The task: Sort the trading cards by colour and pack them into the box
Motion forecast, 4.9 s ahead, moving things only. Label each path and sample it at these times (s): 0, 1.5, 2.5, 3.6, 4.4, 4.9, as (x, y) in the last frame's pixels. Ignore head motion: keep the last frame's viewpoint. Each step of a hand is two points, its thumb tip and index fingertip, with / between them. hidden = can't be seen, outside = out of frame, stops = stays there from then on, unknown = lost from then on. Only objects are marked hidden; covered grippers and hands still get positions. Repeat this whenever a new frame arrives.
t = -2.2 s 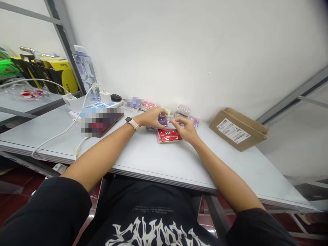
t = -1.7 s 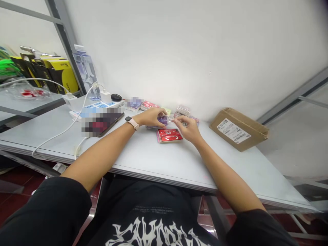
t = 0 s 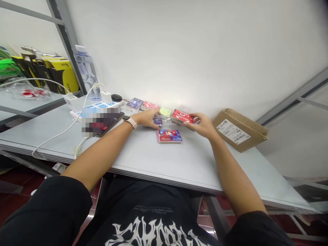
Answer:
clear plastic sleeve of cards: (158, 121) (162, 122) (163, 121) (169, 124) stops
red trading card: (183, 118) (172, 121) (167, 120) (170, 124) (170, 125) (171, 122)
left hand: (159, 130)/(161, 115) (162, 131)/(165, 119) (163, 128)/(166, 117) (171, 133)/(174, 119) (169, 132)/(174, 118) (169, 130)/(176, 114)
right hand: (183, 123)/(188, 116) (176, 127)/(176, 117) (173, 124)/(174, 118) (175, 123)/(179, 127) (173, 124)/(177, 127) (174, 121)/(179, 124)

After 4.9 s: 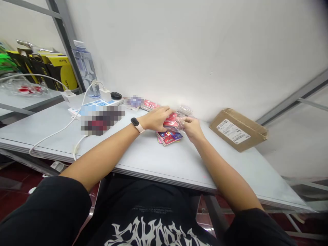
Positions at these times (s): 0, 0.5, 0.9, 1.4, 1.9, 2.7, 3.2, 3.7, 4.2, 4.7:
clear plastic sleeve of cards: (171, 122) (172, 122) (172, 123) (172, 124) (170, 126) (159, 116) stops
red trading card: (172, 121) (172, 122) (172, 122) (172, 123) (170, 125) (160, 116) stops
blue and red trading card: (170, 136) (170, 136) (170, 136) (170, 136) (170, 136) (170, 136) (171, 134) (180, 117) (182, 119) (181, 120)
left hand: (169, 129)/(176, 113) (168, 130)/(176, 114) (168, 130)/(176, 115) (171, 132)/(175, 117) (170, 132)/(174, 120) (162, 124)/(162, 112) (162, 125)/(162, 112) (161, 125)/(162, 114) stops
right hand: (175, 120)/(179, 123) (175, 119)/(179, 124) (174, 120)/(179, 125) (173, 120)/(178, 125) (169, 122)/(179, 127) (178, 135)/(174, 123) (176, 142)/(171, 127) (183, 129)/(182, 114) (182, 125)/(184, 116) (182, 127)/(182, 118)

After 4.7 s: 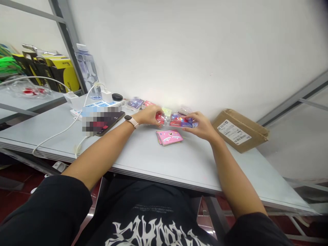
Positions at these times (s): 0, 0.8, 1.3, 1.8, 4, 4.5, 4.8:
blue and red trading card: (181, 121) (174, 121) (171, 121) (168, 121) (163, 124) stops
right hand: (182, 128)/(183, 119) (175, 127)/(175, 118) (172, 127)/(179, 115) (171, 127)/(176, 118) (170, 128)/(167, 126) (172, 125)/(167, 122) (172, 123)/(168, 119)

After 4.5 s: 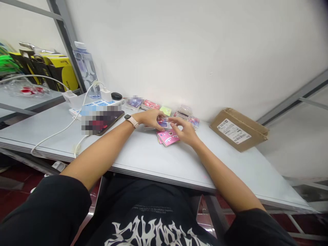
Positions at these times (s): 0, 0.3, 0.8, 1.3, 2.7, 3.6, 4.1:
clear plastic sleeve of cards: (163, 123) (163, 122) (160, 117) (159, 117) (160, 120) (161, 121) (162, 123)
blue and red trading card: (164, 123) (163, 122) (160, 117) (160, 117) (160, 119) hidden hidden
pink trading card: (169, 137) (169, 137) (169, 137) (170, 135) (179, 121) (171, 120) (167, 124)
left hand: (165, 131)/(165, 122) (165, 131)/(162, 122) (164, 126)/(159, 116) (163, 126)/(158, 117) (163, 129)/(161, 118) (163, 130)/(162, 120) (161, 131)/(165, 119)
right hand: (171, 124)/(167, 121) (172, 122)/(168, 118) (177, 133)/(176, 128) (176, 142)/(172, 129) (183, 128)/(183, 120) (173, 126)/(176, 113) (172, 129)/(171, 121)

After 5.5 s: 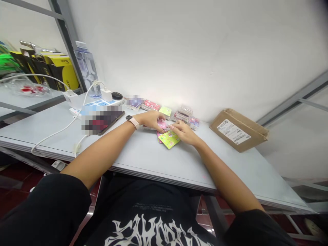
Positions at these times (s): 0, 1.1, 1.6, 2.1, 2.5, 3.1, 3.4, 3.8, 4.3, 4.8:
clear plastic sleeve of cards: (162, 125) (159, 119) (159, 119) (158, 120) (159, 120) (161, 122) (162, 123) (162, 122) (163, 123) (160, 120)
pink trading card: (162, 125) (159, 118) (159, 118) (159, 119) (159, 119) (161, 122) hidden hidden hidden hidden
lime green trading card: (170, 139) (170, 140) (172, 139) (178, 124) (182, 120) (178, 123) (173, 124) (170, 123) (164, 123) (161, 120)
left hand: (164, 133)/(165, 122) (164, 127)/(162, 115) (164, 127)/(162, 116) (163, 127)/(162, 116) (163, 127)/(162, 116) (164, 131)/(165, 117) (165, 133)/(166, 120) (165, 131)/(165, 119) (165, 131)/(166, 119) (163, 128)/(163, 116)
right hand: (170, 127)/(170, 134) (177, 145)/(170, 131) (177, 149)/(169, 132) (180, 133)/(179, 121) (181, 126)/(184, 118) (178, 130)/(178, 118) (174, 130)/(175, 115) (178, 121)/(179, 118) (173, 125)/(168, 124) (178, 128)/(180, 128)

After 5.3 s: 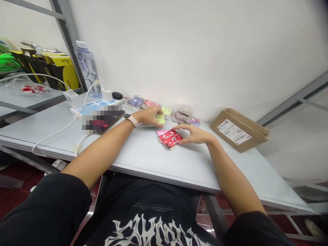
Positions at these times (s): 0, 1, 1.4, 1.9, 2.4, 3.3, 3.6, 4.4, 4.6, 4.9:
red trading card: (171, 138) (182, 121) (176, 124) (169, 123) (167, 122) (163, 120) (160, 119) stops
blue and red trading card: hidden (170, 137) (170, 137) (170, 137) (170, 137) (170, 137) (170, 137) (172, 135) (175, 135) (179, 120)
right hand: (178, 144)/(171, 131) (184, 129)/(186, 120) (179, 130)/(180, 120) (176, 124)/(175, 119) (177, 123)/(174, 122) (173, 127)/(168, 125) (177, 131)/(178, 130) (179, 141)/(175, 130) (184, 140)/(178, 129) (184, 129)/(186, 118)

